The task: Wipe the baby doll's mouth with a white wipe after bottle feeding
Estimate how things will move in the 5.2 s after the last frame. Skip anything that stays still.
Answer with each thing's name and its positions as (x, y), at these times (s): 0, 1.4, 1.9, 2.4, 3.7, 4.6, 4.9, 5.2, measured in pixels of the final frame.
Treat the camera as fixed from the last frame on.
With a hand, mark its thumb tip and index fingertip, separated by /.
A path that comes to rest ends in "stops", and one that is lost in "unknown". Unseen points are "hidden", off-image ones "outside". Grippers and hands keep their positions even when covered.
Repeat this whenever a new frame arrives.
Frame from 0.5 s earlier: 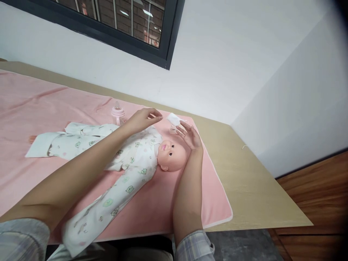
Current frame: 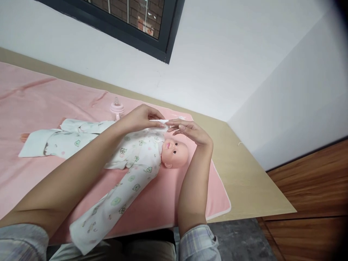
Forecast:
white wipe: (161, 123) (158, 147) (160, 144) (161, 141) (164, 139) stops
left hand: (167, 126)/(165, 124) (163, 146)/(163, 148) (162, 144)/(163, 145) (163, 140)/(165, 142) (169, 137)/(169, 139) (168, 141)/(170, 143) stops
right hand: (178, 126)/(167, 125) (177, 133)/(173, 132) stops

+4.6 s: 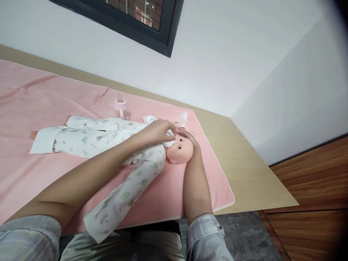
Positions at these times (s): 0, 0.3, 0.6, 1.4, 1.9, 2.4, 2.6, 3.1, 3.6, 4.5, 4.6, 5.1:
white wipe: (170, 138) (169, 138) (169, 136) (165, 140) (165, 138) (169, 136) (169, 135) (169, 137) (170, 137) (162, 120) stops
left hand: (172, 137)/(175, 139) (172, 136)/(174, 138) (172, 135)/(173, 137) (168, 140)/(170, 142) (167, 137)/(169, 139) (170, 136)/(171, 136) (171, 135)/(171, 135) (173, 137)/(173, 138) (172, 136)/(174, 138) (168, 116)/(166, 118) (168, 115)/(166, 118) (169, 107)/(159, 118)
right hand: (181, 129)/(177, 128) (181, 129)/(176, 128) (181, 129)/(177, 128) (181, 129)/(178, 128) (181, 129)/(178, 128) (181, 129)/(177, 128) (181, 129)/(177, 128) (181, 129)/(178, 128) (181, 129)/(177, 128) (179, 125)/(173, 124) (176, 126)/(169, 124) (173, 122)/(167, 116)

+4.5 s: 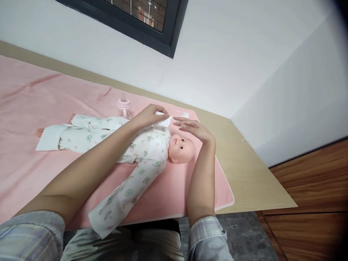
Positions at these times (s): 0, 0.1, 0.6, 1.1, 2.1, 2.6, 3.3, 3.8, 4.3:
white wipe: (164, 120) (164, 120) (166, 121) (173, 121) (182, 122) stops
baby bottle with pink collar: (125, 107) (125, 107) (125, 107) (125, 107) (125, 107) (125, 107) (124, 107) (124, 107) (134, 95)
left hand: (170, 116)/(169, 118) (171, 116)/(169, 118) (172, 108)/(162, 118) (155, 93)/(156, 104) (130, 89)/(125, 88) (128, 103)/(117, 101) (126, 115)/(121, 102) (132, 115)/(123, 105) (140, 101)/(132, 86)
right hand: (181, 126)/(176, 124) (178, 126)/(172, 124) (176, 122)/(170, 116) unknown

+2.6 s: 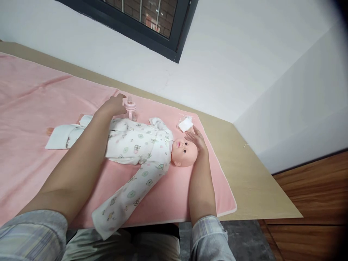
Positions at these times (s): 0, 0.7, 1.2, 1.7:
baby bottle with pink collar: (130, 108) (130, 109) (131, 109) (141, 98)
left hand: (134, 105)/(123, 103) (131, 117)/(127, 104) (138, 117)/(129, 107) (146, 104)/(139, 90)
right hand: (191, 133)/(193, 126) (208, 134)/(208, 132) (193, 139)/(202, 132) (196, 133)/(204, 129)

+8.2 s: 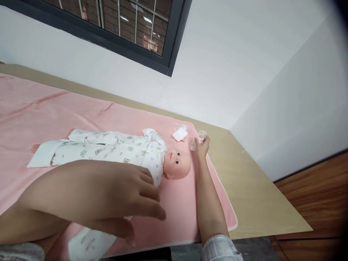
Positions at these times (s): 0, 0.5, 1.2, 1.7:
baby bottle with pink collar: (197, 141) (199, 137) (169, 127) (149, 118)
clear bottle cap: (202, 135) (206, 132) (179, 120) (206, 124)
left hand: (138, 240)/(162, 227) (156, 177)/(168, 172) (169, 138)/(173, 116) (148, 123)/(155, 106)
right hand: (196, 138)/(204, 134) (199, 133)/(206, 131) (166, 128)/(179, 114) (197, 125)/(210, 119)

